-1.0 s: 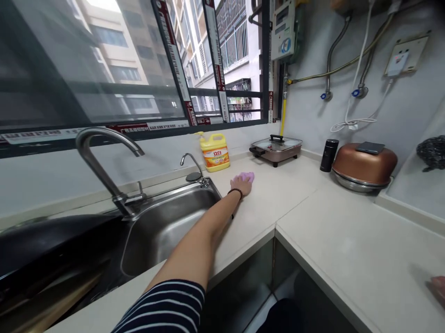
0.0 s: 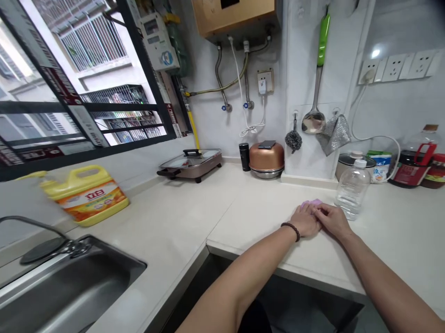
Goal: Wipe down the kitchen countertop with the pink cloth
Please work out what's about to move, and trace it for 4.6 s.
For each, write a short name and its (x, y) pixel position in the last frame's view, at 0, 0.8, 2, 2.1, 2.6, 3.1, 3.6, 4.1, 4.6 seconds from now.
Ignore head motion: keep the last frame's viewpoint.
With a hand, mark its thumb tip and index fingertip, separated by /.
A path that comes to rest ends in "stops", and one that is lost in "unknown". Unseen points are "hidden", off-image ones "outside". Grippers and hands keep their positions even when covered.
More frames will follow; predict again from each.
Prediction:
pink cloth: (314, 204) (311, 192) (238, 197) (237, 198) (237, 197) (329, 212) (299, 190) (304, 190) (320, 192)
clear plastic water bottle: (352, 191) (352, 191) (329, 190) (328, 190) (329, 185) (374, 195) stops
left hand: (325, 222)/(322, 207) (316, 201)/(315, 192) (247, 204)/(244, 196) (247, 204)/(244, 196) (246, 204)/(244, 196) (335, 225)/(335, 212) (301, 198)/(303, 189) (309, 200)/(309, 191) (323, 202)/(325, 195)

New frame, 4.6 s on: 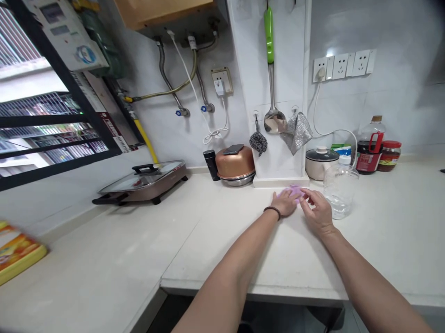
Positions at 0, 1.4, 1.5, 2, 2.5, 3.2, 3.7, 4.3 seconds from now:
pink cloth: (294, 193) (280, 225) (253, 220) (258, 257) (313, 257) (254, 236) (315, 274) (281, 194)
left hand: (297, 203)/(299, 195) (281, 240)/(284, 224) (253, 234)/(257, 220) (252, 282)/(265, 263) (304, 278)/(317, 267) (248, 253)/(254, 236) (310, 290)/(321, 282) (285, 198)/(285, 194)
right hand: (302, 198)/(299, 191) (307, 200)/(305, 194) (307, 199)/(305, 194) (317, 191)/(311, 187) (322, 191)/(312, 189) (314, 193)/(306, 194) (317, 190)/(308, 192) (312, 192)/(305, 195)

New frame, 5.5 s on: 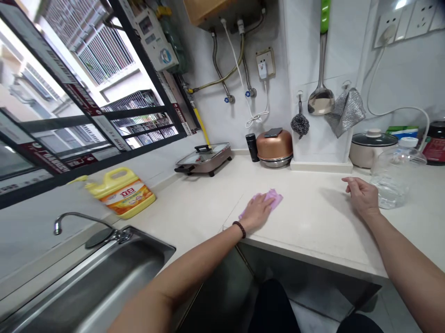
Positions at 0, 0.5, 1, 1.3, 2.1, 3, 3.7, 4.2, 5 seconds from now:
pink cloth: (270, 199) (304, 209) (264, 191) (233, 192) (287, 180) (268, 197) (271, 192) (268, 208) (249, 184)
left hand: (271, 206)/(275, 198) (312, 220)/(321, 212) (264, 192)/(266, 192) (229, 197)/(234, 194) (286, 182)/(289, 180) (268, 197)/(272, 196) (274, 191)/(278, 192) (274, 208)/(273, 210) (250, 184)/(251, 185)
right hand: (349, 178)/(342, 181) (350, 179)/(343, 182) (352, 179)/(345, 183) (350, 180)/(343, 183) (346, 182)/(343, 185) (340, 185)/(337, 188) (337, 185)/(335, 189) (339, 184)/(335, 189) (334, 185)/(331, 190)

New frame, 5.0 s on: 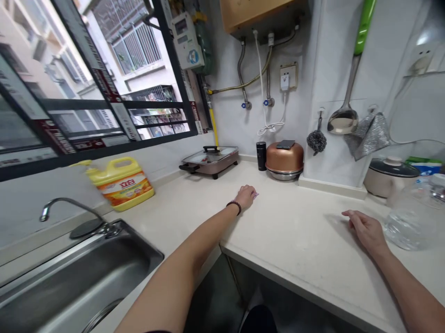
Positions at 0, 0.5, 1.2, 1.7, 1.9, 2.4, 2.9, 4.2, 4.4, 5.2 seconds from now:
pink cloth: (254, 194) (341, 236) (298, 190) (254, 196) (257, 213) (336, 278) (351, 214) (325, 244) (319, 244) (421, 291)
left hand: (255, 194)/(256, 196) (346, 238)/(347, 239) (299, 191)/(300, 192) (254, 195)/(256, 197) (257, 212)/(259, 215) (344, 281)/(344, 285) (351, 214)/(353, 217) (303, 192)/(298, 180) (302, 192)/(299, 181) (308, 193)/(312, 196)
right hand: (349, 211)/(343, 216) (353, 211)/(346, 215) (353, 210)/(346, 215) (354, 209)/(346, 216) (354, 209)/(346, 214) (369, 206)/(354, 211) (370, 204)/(358, 215) (328, 226)/(329, 219) (317, 237)/(320, 237) (429, 284)/(430, 291)

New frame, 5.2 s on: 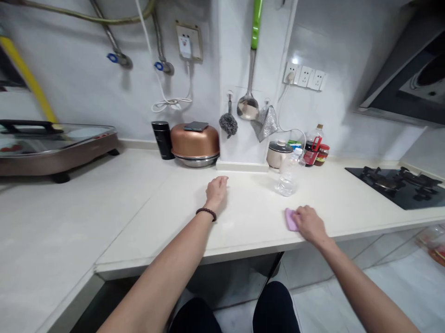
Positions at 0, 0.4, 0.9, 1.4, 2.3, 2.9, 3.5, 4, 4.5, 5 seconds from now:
pink cloth: (292, 219) (290, 224) (336, 203) (297, 191) (257, 199) (310, 199) (312, 201) (266, 209) (290, 186) (244, 179)
clear plastic water bottle: (290, 173) (290, 173) (290, 173) (290, 173) (248, 171) (218, 169) (256, 185) (234, 176) (212, 167) (223, 166)
right hand: (294, 214)/(295, 217) (292, 218)/(293, 221) (339, 200)/(343, 203) (300, 186)/(302, 187) (257, 194)/(250, 182) (309, 194)/(312, 198) (314, 197)/(317, 199) (270, 211)/(268, 203) (292, 186)/(290, 184) (248, 180)/(246, 176)

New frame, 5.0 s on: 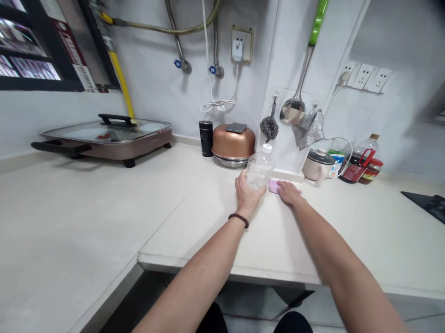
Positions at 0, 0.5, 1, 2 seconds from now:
pink cloth: (275, 186) (308, 195) (332, 208) (334, 222)
clear plastic water bottle: (259, 170) (254, 171) (257, 169) (270, 172)
left hand: (263, 188)/(249, 169) (262, 187)/(246, 170) (264, 187)/(247, 170) (275, 192)/(257, 172)
right hand: (280, 187)/(278, 183) (313, 197)/(310, 192) (337, 212)/(333, 205) (340, 228)/(336, 218)

